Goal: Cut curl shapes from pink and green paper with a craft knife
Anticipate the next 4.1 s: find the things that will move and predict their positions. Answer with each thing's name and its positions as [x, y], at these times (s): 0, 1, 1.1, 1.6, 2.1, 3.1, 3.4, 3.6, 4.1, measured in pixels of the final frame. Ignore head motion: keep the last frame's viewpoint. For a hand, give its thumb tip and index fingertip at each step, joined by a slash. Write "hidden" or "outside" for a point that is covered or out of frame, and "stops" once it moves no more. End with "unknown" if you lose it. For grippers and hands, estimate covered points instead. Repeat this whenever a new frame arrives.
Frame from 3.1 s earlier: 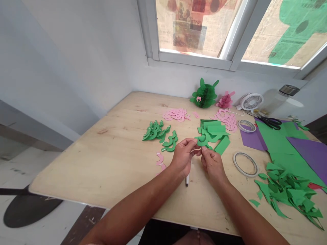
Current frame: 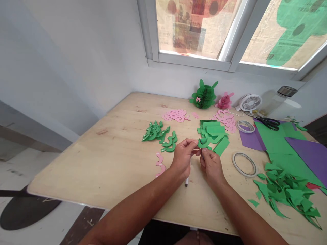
green paper curl cutout: [203, 145] [200, 144] [200, 143] [202, 144] [201, 144] [166, 164] [167, 156] [179, 155] [179, 155]
blue-handled thread snips: [202, 153] [205, 153] [208, 151] [223, 145] [228, 143] [217, 144] [217, 145] [219, 144] [242, 142]
left hand: [201, 141]/[197, 145] [197, 139]/[195, 143] [197, 138]/[194, 141] [200, 139]/[197, 143] [202, 140]/[199, 143] [161, 164]/[157, 167] [163, 154]/[162, 151] [171, 158]/[167, 157] [178, 167]/[182, 165]
right hand: [203, 147]/[198, 156] [206, 145]/[200, 154] [211, 142]/[202, 151] [213, 143]/[218, 152] [222, 141]/[222, 151] [210, 146]/[208, 148] [210, 147]/[208, 147] [213, 146]/[210, 146] [234, 140]/[231, 141]

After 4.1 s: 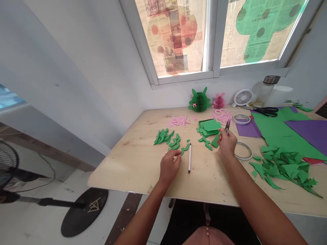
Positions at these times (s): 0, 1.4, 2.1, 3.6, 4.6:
blue-handled thread snips: [227, 129] [225, 129] [220, 129] [217, 130] [215, 131]
left hand: [179, 156]/[182, 155] [181, 142]/[184, 143] [172, 145]/[172, 150] [188, 132]/[193, 133] [177, 153]/[176, 153]
right hand: [220, 128]/[219, 130] [217, 128]/[217, 132] [213, 129]/[213, 133] [210, 130]/[210, 134] [208, 132]/[208, 135]

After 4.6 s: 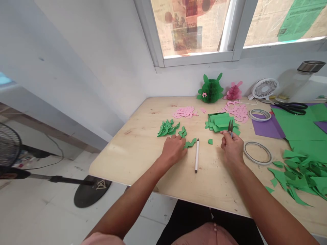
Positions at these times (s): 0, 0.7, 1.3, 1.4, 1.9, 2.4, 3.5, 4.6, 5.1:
blue-handled thread snips: [231, 130] [230, 130] [230, 129] [230, 130] [229, 130] [229, 130] [241, 125] outside outside
bunch of green paper curls: [182, 133] [177, 131] [172, 129] stops
left hand: [183, 149]/[182, 149] [179, 141]/[178, 142] [173, 138]/[170, 136] [171, 139]/[169, 135] [165, 143]/[165, 139] [182, 166]/[180, 150] [215, 157]/[213, 144] [230, 159]/[229, 163] [291, 182]/[281, 183]
right hand: [222, 130]/[221, 133] [221, 130]/[221, 133] [222, 130]/[221, 133] [221, 130]/[221, 133] [221, 130]/[221, 133] [221, 131]/[220, 134] [231, 123]/[230, 128] [321, 201]/[309, 201] outside/[325, 209]

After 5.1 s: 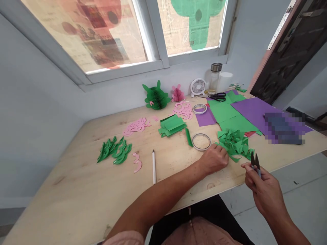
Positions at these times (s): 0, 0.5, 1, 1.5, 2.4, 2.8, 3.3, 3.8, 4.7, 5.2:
blue-handled thread snips: [256, 167] [245, 159] [217, 158] [227, 140] [223, 141] [194, 154] [202, 146] [199, 153] [194, 153] [194, 153]
white pen: [154, 167] [154, 167] [154, 167] [154, 167] [131, 156] [131, 163] stops
green paper strip: [189, 137] [188, 131] [183, 142] [177, 168] [145, 161] [170, 158] [169, 161] [170, 159] [182, 162] [183, 170]
left hand: [225, 154]/[221, 158] [201, 144]/[198, 139] [175, 151]/[177, 141] [157, 187]/[163, 178] [128, 179]/[133, 170] [154, 170]/[155, 161] [154, 171]/[155, 164] [156, 167]/[154, 159] [166, 174]/[163, 163] [166, 177]/[167, 185]
right hand: [245, 165]/[242, 165] [237, 159]/[234, 160] [209, 159]/[206, 161] [219, 138]/[218, 140] [216, 140]/[215, 141] [191, 155]/[192, 156] [204, 148]/[202, 146] [196, 156]/[196, 149] [166, 157]/[170, 165] [161, 170]/[167, 176]

